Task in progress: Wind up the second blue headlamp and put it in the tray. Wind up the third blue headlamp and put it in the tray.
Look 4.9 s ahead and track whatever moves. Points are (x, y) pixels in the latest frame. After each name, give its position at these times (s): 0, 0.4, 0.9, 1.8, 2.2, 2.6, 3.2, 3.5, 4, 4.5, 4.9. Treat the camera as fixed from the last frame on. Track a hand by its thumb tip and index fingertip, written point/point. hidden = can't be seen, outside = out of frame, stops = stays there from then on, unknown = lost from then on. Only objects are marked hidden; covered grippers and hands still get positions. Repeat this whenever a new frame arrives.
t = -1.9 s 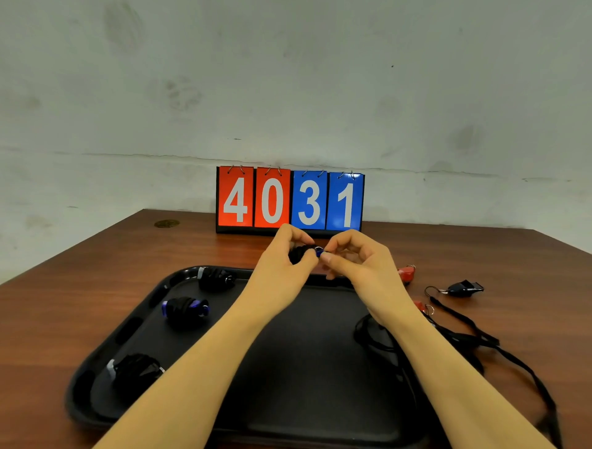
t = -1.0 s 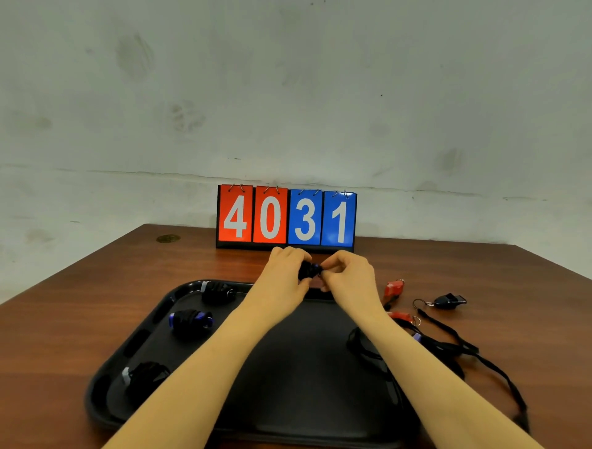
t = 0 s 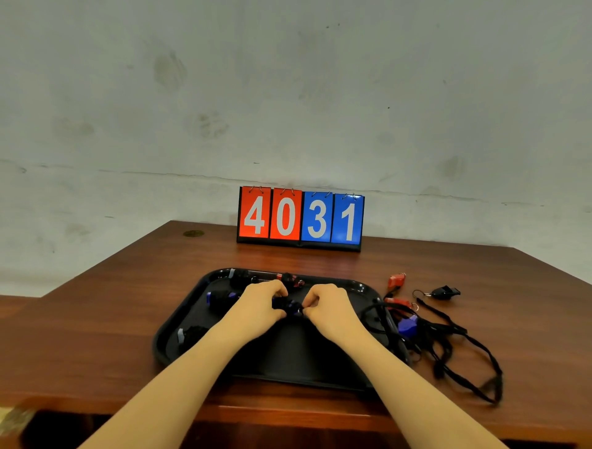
blue whistle with black lanyard: (407, 326) (407, 326) (406, 326) (403, 328) (409, 329) (404, 325) (394, 318) (339, 285) (363, 293) (336, 275) (328, 238)
left hand: (286, 309)/(289, 290) (289, 306)/(287, 279) (339, 299)/(339, 295) (354, 257)/(356, 256) (323, 241)/(324, 238) (328, 232)/(330, 226) (340, 251)/(333, 233) (360, 285)/(349, 276) (363, 290)/(358, 274) (346, 276)/(342, 255) (334, 242)/(333, 214)
right hand: (307, 308)/(301, 307) (304, 306)/(303, 299) (367, 287)/(358, 287) (375, 290)/(374, 291) (374, 278)/(369, 282) (366, 292)/(365, 294) (371, 257)/(368, 265) (368, 234)/(361, 241) (379, 228)/(369, 234) (381, 242)/(381, 253) (346, 241)/(340, 239)

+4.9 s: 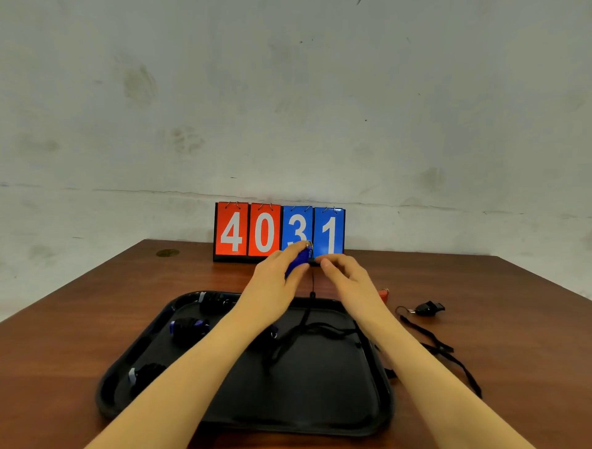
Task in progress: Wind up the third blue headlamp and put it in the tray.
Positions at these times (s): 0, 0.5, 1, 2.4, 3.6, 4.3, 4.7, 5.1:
blue whistle with black lanyard: (300, 258) (293, 251) (291, 266) (307, 295) (297, 264) (301, 282) (312, 291) (300, 265)
left hand: (307, 262)/(306, 232) (292, 254)/(298, 226) (280, 263)/(281, 257) (296, 288)/(301, 275) (283, 268)/(281, 260) (286, 275)/(290, 269) (297, 284)/(303, 279) (284, 267)/(286, 261)
right hand: (320, 260)/(313, 258) (326, 251)/(321, 254) (346, 255)/(334, 251) (300, 276)/(295, 268) (293, 282)/(290, 289) (309, 269)/(303, 268) (315, 268)/(312, 263) (302, 280)/(296, 277)

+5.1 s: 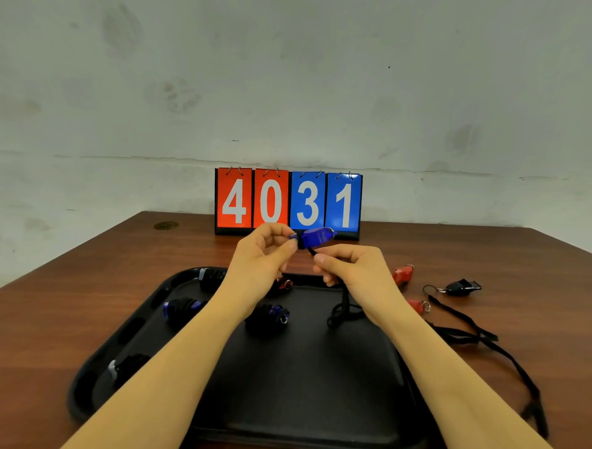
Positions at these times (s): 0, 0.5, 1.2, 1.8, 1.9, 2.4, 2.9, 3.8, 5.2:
blue whistle with black lanyard: (314, 238) (300, 240) (315, 264) (331, 259) (328, 253) (309, 245) (300, 254) (328, 263) (306, 258)
left hand: (296, 241)/(297, 233) (281, 238)/(281, 231) (297, 253)/(303, 246) (310, 255)/(316, 249) (309, 253)/(314, 246) (293, 242)/(294, 239) (287, 247)/(290, 241) (309, 258)/(315, 252) (291, 251)/(295, 245)
right hand: (317, 257)/(309, 253) (304, 264)/(297, 269) (328, 247)/(319, 239) (332, 244)/(331, 237) (333, 251)/(326, 243) (308, 265)/(301, 275) (313, 258)/(304, 259) (333, 246)/(332, 240) (323, 250)/(314, 243)

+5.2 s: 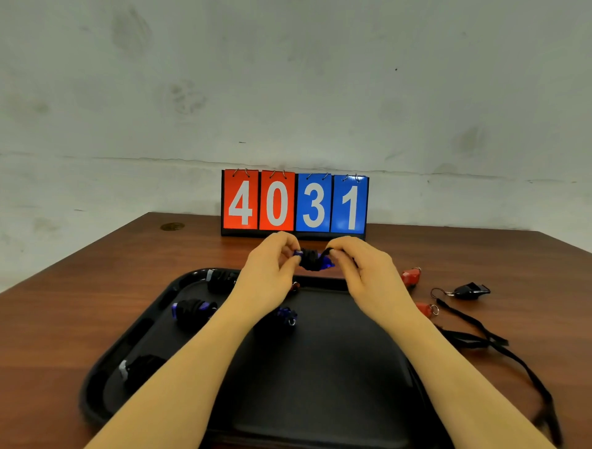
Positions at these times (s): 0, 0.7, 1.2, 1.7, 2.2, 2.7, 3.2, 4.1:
blue whistle with black lanyard: (314, 260) (332, 260) (321, 241) (319, 250) (316, 253) (310, 259) stops
left hand: (299, 253)/(303, 246) (314, 258)/(319, 249) (304, 246)/(307, 236) (313, 240)/(305, 250) (323, 261)/(322, 238) (325, 266)/(316, 248) (322, 263)/(315, 247) (317, 255)/(314, 252)
right hand: (332, 252)/(322, 245) (343, 246)/(337, 238) (335, 251)/(334, 243) (331, 251)/(329, 244) (330, 252)/(330, 245) (323, 260)/(328, 256) (326, 261)/(320, 254) (320, 265)/(317, 259)

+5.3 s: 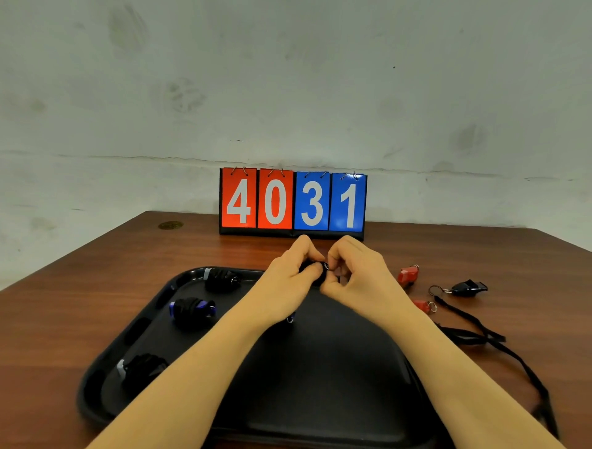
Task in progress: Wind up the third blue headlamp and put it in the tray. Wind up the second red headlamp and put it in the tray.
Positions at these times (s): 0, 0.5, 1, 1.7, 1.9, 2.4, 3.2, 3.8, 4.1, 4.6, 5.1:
blue whistle with black lanyard: (315, 271) (307, 268) (309, 271) (310, 265) (311, 262) (318, 247) (255, 370) (251, 380) stops
left hand: (324, 261)/(327, 260) (309, 254)/(313, 254) (307, 255)/(308, 248) (319, 263)/(319, 245) (318, 263)/(316, 242) (324, 253)/(327, 224) (263, 381)/(274, 332) (269, 382)/(269, 326) (288, 339)/(294, 316) (389, 299)/(391, 300) (405, 293)/(405, 285)
right hand: (323, 277)/(329, 271) (316, 272)/(314, 266) (316, 270)/(310, 263) (324, 266)/(324, 263) (324, 263)/(326, 259) (329, 244)/(327, 256) (278, 371)/(286, 373) (280, 376)/(270, 357) (329, 338)/(314, 345) (418, 298)/(403, 295) (419, 294)/(408, 283)

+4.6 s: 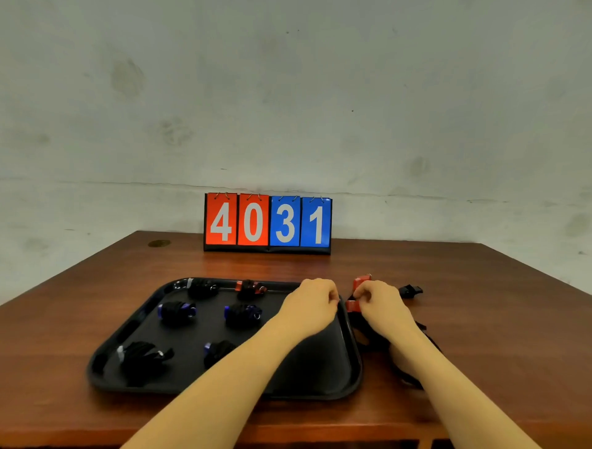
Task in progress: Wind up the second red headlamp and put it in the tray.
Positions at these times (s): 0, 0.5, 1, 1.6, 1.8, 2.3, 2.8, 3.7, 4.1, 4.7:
red whistle with black lanyard: (353, 305) (360, 298) (337, 264) (270, 236) (264, 235) (272, 238) (270, 250) (283, 280) (284, 264) (267, 249)
left hand: (334, 295)/(337, 297) (352, 293)/(354, 288) (329, 261)/(327, 255) (263, 236)/(265, 233) (256, 234)/(257, 231) (262, 246)/(268, 243) (264, 253)/(263, 250) (273, 276)/(275, 265) (272, 266)/(272, 255) (257, 254)/(254, 247)
right hand: (360, 296)/(350, 295) (363, 294)/(356, 286) (333, 267)/(333, 253) (306, 236)/(299, 242) (317, 239)/(301, 234) (297, 243)/(299, 243) (269, 273)/(263, 270) (281, 259)/(278, 253) (282, 258)/(277, 256) (265, 270)/(262, 278)

